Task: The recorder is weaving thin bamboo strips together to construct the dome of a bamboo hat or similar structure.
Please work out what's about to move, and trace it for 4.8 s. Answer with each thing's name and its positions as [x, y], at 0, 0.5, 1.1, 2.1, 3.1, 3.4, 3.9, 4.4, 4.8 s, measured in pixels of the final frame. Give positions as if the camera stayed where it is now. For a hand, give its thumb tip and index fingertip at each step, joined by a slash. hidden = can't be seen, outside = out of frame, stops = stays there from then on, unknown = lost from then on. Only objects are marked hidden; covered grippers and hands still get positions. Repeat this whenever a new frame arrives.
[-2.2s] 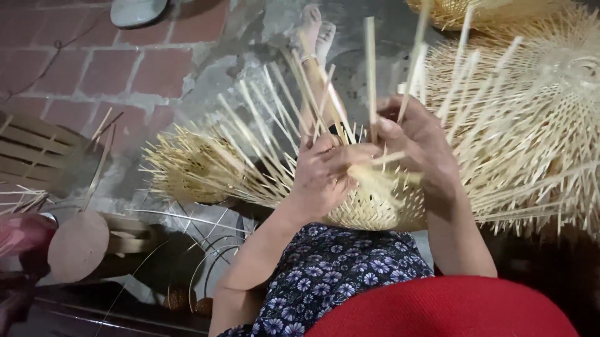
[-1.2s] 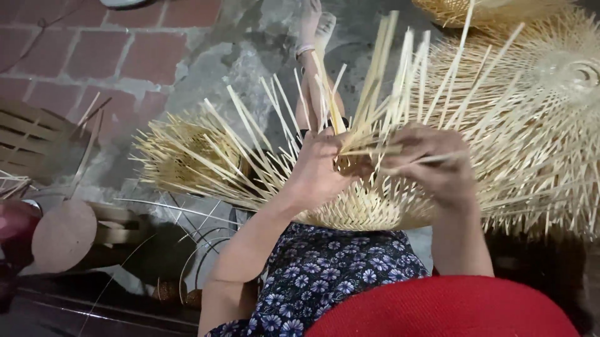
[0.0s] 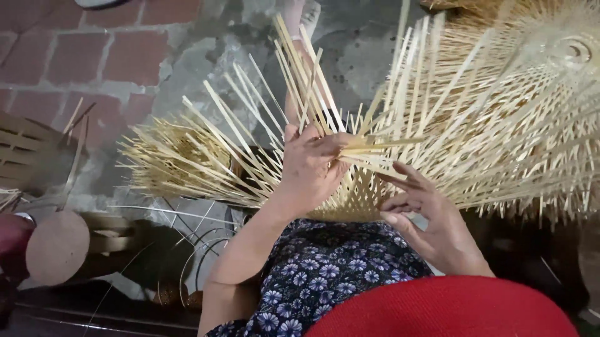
left hand: [350, 158]/[358, 146] [354, 160]/[362, 153] [352, 163]/[362, 154] [360, 164]/[366, 145] [365, 168]/[367, 147] [366, 161]/[368, 143] [356, 168]/[359, 146] [357, 165]/[356, 147] [355, 164]/[351, 136]
right hand: [384, 220]/[385, 212] [387, 227]/[387, 180] [386, 150]/[392, 126] [381, 147]/[382, 133] [383, 150]/[376, 132] [387, 156]/[378, 144] [379, 150]/[363, 144] [375, 152]/[389, 135] [366, 153]/[380, 139]

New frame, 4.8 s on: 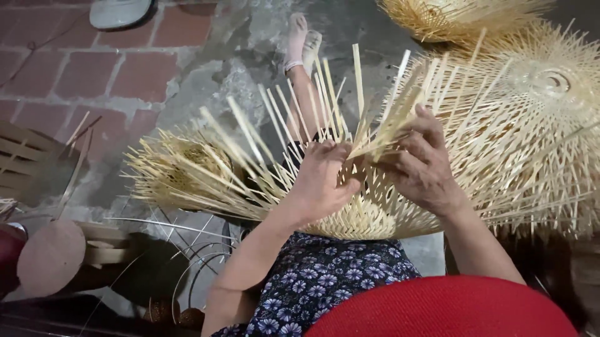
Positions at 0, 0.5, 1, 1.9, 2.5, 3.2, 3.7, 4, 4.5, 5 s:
left hand: [357, 177]/[353, 151] [365, 177]/[361, 160] [370, 183]/[371, 159] [372, 179]/[380, 173] [368, 178]/[371, 169] [365, 172]/[375, 165] [364, 171]/[359, 158] [369, 176]/[376, 176] [366, 167]/[360, 156] [377, 181]/[380, 175]
right hand: [367, 167]/[382, 154] [379, 163]/[387, 155] [388, 154]/[385, 145] [381, 146]/[385, 142] [387, 148]/[380, 132] [382, 151]/[378, 141] [377, 162]/[377, 149] [380, 153]/[382, 136] [381, 158]/[381, 157] [379, 144]/[385, 131]

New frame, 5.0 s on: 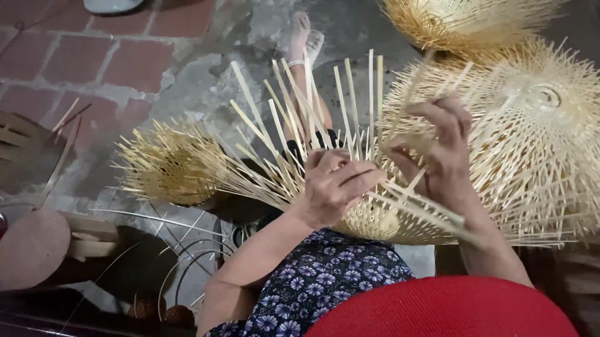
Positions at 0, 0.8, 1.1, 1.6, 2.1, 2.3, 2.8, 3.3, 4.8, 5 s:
partly woven bamboo dome with long loose strips: [373, 199] [376, 201] [378, 200] [381, 201] [381, 202] [385, 191] [395, 175] [379, 189] [372, 188] [380, 181]
left hand: [381, 182]/[385, 177] [380, 177]/[382, 169] [375, 166]/[374, 159] [384, 179]/[387, 172] [389, 175]/[386, 158] [357, 172]/[346, 148] [355, 157]/[343, 104] [340, 165]/[336, 146] [341, 166]/[335, 148] [343, 164]/[336, 134]
right hand: [383, 146]/[390, 133] [399, 140]/[397, 120] [388, 152]/[395, 145] [390, 150]/[398, 136] [394, 148]/[392, 138] [412, 135]/[410, 138] [484, 136]/[485, 137] [422, 124]/[422, 119] [414, 122]/[418, 122] [419, 120]/[422, 120]

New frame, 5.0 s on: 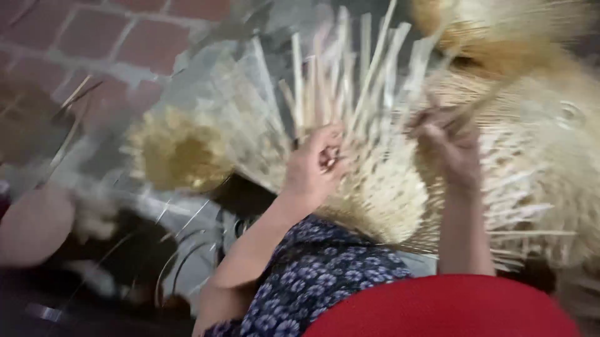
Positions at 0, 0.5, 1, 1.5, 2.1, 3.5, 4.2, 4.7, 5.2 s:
partly woven bamboo dome with long loose strips: [380, 185] [376, 191] [376, 193] [380, 195] [375, 195] [379, 204] [381, 200] [382, 203] [386, 206]
left hand: [344, 166]/[340, 135] [349, 166]/[346, 152] [354, 174]/[344, 163] [369, 180]/[365, 171] [364, 176]/[363, 163] [379, 186]/[371, 179] [379, 185]/[373, 177] [383, 191]/[383, 188] [392, 197]/[393, 197]
right hand: [423, 128]/[426, 129] [423, 135]/[419, 136] [403, 130]/[415, 105] [399, 147]/[398, 130] [390, 142]/[394, 142] [391, 168]/[402, 166] [401, 166]/[407, 143] [403, 152]/[416, 146] [397, 168]/[419, 138]

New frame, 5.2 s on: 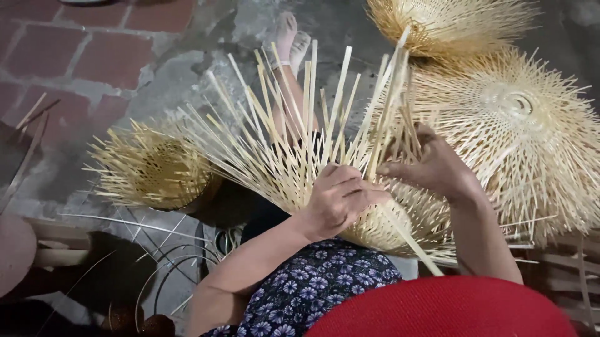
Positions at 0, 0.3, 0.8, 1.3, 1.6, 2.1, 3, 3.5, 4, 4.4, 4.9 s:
partly woven bamboo dome with long loose strips: [375, 206] [374, 204] [376, 206] [375, 205] [372, 206] [385, 189] [377, 196] [378, 198] [378, 203] stops
left hand: [381, 197]/[383, 197] [377, 191]/[367, 181] [379, 192]/[381, 193] [375, 193]/[378, 193] [372, 189]/[364, 181] [355, 166]/[354, 141] [356, 183]/[347, 178] [371, 183]/[365, 174] [375, 192]/[380, 188] [381, 191]/[380, 187] [381, 195]/[381, 194]
right hand: [384, 168]/[401, 138] [387, 172]/[399, 158] [380, 169]/[393, 151] [378, 171]/[388, 161] [381, 176]/[388, 167] [444, 167]/[437, 164] [410, 155]/[409, 134] [396, 150]/[400, 125] [393, 158]/[401, 143] [396, 169]/[397, 146] [398, 161]/[410, 140]

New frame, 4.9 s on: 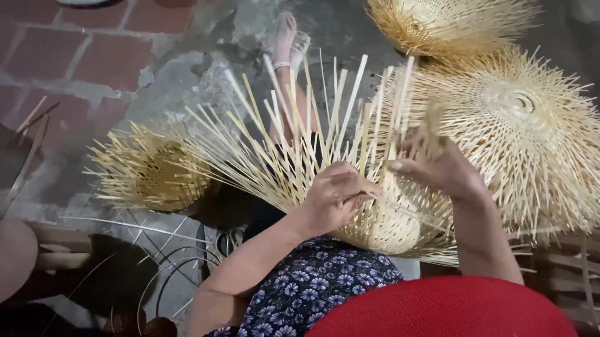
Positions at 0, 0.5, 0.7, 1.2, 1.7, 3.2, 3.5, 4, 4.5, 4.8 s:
partly woven bamboo dome with long loose strips: [377, 204] [376, 204] [377, 203] [373, 197] [368, 202] [373, 200] [369, 197] [369, 197] [369, 193] [374, 189]
left hand: [376, 193]/[377, 192] [378, 193]/[385, 194] [381, 197]/[384, 195] [369, 183]/[363, 177] [357, 182]/[354, 175] [360, 180]/[368, 187] [361, 178]/[372, 180] [367, 178]/[360, 169] [363, 178]/[362, 164] [349, 162]/[338, 125]
right hand: [393, 159]/[404, 138] [384, 172]/[400, 159] [384, 169]/[389, 152] [381, 161]/[387, 150] [386, 148]/[389, 143] [386, 143]/[397, 130] [389, 149]/[408, 111] [383, 159]/[389, 148] [395, 139]/[402, 142] [430, 148]/[431, 148]

